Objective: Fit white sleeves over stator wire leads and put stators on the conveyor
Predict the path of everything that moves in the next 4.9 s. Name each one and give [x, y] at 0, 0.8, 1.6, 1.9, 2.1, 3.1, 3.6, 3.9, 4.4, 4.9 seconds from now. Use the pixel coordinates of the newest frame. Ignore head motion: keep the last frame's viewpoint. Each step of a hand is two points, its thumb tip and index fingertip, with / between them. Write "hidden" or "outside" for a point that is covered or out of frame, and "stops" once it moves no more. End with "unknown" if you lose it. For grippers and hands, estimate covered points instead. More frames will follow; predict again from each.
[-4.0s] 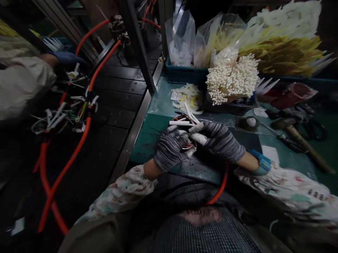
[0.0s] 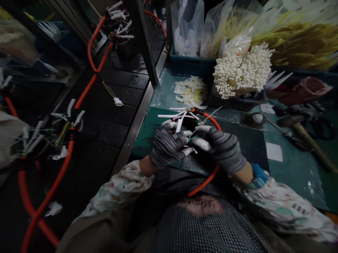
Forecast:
copper-wound stator with orange cable: [186, 131] [185, 132] [184, 129] [182, 130] [182, 130] [188, 142] [191, 144] [204, 142] [220, 130] [218, 128]
small translucent glue bottle: [258, 118] [258, 118] [258, 118] [258, 118] [258, 118] [206, 166] [209, 166] [223, 161] [233, 145] [247, 140]
thin white cable tie: [212, 115] [215, 112] [212, 110] [214, 118] [216, 124] [224, 159] hidden hidden hidden hidden
thin white cable tie: [192, 145] [194, 145] [191, 149] [190, 150] [190, 150] [197, 178] [199, 179] [206, 176] [220, 166] [221, 159]
left hand: [191, 147]/[188, 142] [191, 146]/[187, 142] [187, 145]/[187, 140] [184, 152]/[183, 140] unknown
right hand: [193, 139]/[192, 133] [191, 135]/[191, 133] [184, 137]/[180, 144] [239, 115]/[239, 114] [261, 118]/[271, 114] [202, 169]/[197, 156] [207, 164]/[200, 161] [217, 159]/[212, 152] [226, 144]/[223, 140] [243, 141]/[239, 134]

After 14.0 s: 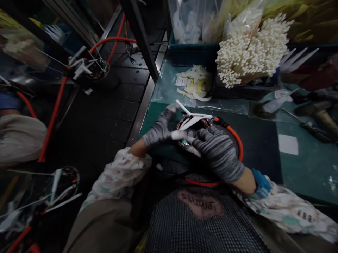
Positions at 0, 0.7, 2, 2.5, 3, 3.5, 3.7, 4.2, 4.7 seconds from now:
copper-wound stator with orange cable: [193, 134] [198, 148] [219, 149] [217, 142] [195, 124] [193, 125] [194, 126] stops
thin white cable tie: hidden hidden hidden hidden hidden hidden [250, 78] [230, 102] [209, 125]
curved green circuit board: [186, 142] hidden [208, 161] [203, 156] [195, 133] [198, 132] [199, 132] [201, 133] hidden
left hand: [188, 137]/[187, 116] [190, 163]/[191, 131] [218, 162]/[222, 133] [217, 158]/[215, 127] [187, 131]/[187, 113] [182, 141]/[194, 134] [183, 140]/[195, 135] [200, 142]/[196, 135] [200, 143]/[200, 136]
right hand: [184, 144]/[185, 139] [201, 172]/[189, 171] unknown

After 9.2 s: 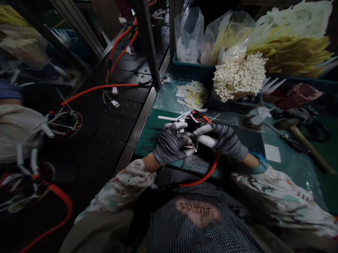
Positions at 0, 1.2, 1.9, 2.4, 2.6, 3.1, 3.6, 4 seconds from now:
copper-wound stator with orange cable: [189, 134] [191, 130] [192, 130] [190, 130] [188, 128] [193, 148] [195, 147] [217, 147]
small translucent glue bottle: [258, 119] [258, 119] [270, 116] [276, 115] [231, 146] [211, 172] [218, 169] [235, 162]
thin white cable tie: [215, 117] hidden hidden hidden hidden [223, 172] [223, 164] hidden
thin white cable tie: [196, 146] [193, 139] hidden hidden hidden [201, 183] [204, 181] [222, 174]
curved green circuit board: hidden [202, 130] [198, 137] [199, 137] [196, 134] [201, 159] [204, 158] hidden
left hand: [194, 147]/[188, 142] [192, 146]/[189, 142] [181, 142]/[177, 127] [190, 121]/[186, 114] [186, 125]/[185, 113] [189, 169]/[195, 155] [194, 164]/[198, 149] [227, 144]/[231, 136]
right hand: [196, 138]/[193, 136] [201, 149]/[193, 149] [261, 116]/[261, 117] [262, 114]/[264, 116] [229, 149]/[230, 142] [205, 175]/[202, 164] [210, 170]/[207, 162] [221, 162]/[219, 156]

